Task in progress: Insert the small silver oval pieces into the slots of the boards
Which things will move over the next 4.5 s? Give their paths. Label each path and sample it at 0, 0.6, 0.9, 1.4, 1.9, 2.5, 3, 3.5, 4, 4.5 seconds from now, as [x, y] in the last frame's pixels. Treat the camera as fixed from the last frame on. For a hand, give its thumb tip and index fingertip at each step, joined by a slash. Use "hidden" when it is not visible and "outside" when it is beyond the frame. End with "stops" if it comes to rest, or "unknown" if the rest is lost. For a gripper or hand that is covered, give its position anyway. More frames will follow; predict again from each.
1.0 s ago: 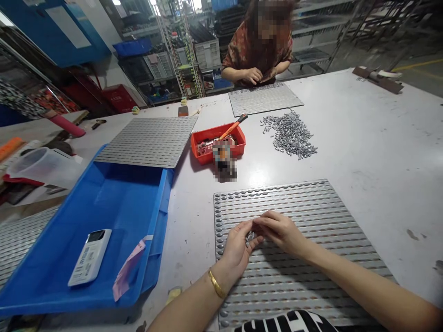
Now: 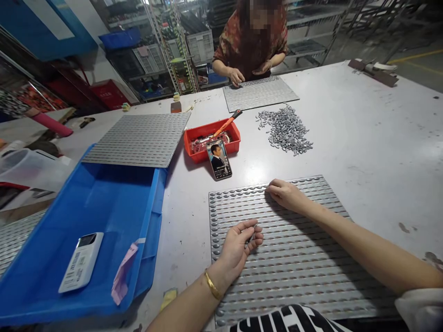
handful of small silver oval pieces: [250, 240] [245, 232] [243, 228] [258, 232] [260, 233] [265, 232] [255, 222] [267, 231] [270, 230] [265, 227]
small silver oval piece: hidden [262, 221] [279, 200] hidden hidden hidden hidden hidden hidden hidden
small silver oval piece: hidden hidden hidden hidden hidden [269, 220] [287, 195] hidden hidden hidden
left hand: [255, 228]/[256, 222] [263, 224]/[259, 222] [245, 217]/[246, 214] [259, 223]/[259, 221] [264, 224]/[260, 220] [269, 222]/[268, 218] [256, 214]/[258, 211] [270, 223]/[267, 220] [273, 222]/[270, 219] [276, 217]/[271, 216]
right hand: [272, 191]/[267, 195] [266, 226]/[263, 228] [285, 202]/[280, 202] [279, 189]/[273, 192] [279, 190]/[272, 192] [274, 219]/[270, 221] [292, 199]/[287, 199] [288, 187]/[283, 189] [286, 188]/[281, 191] [286, 216]/[279, 213]

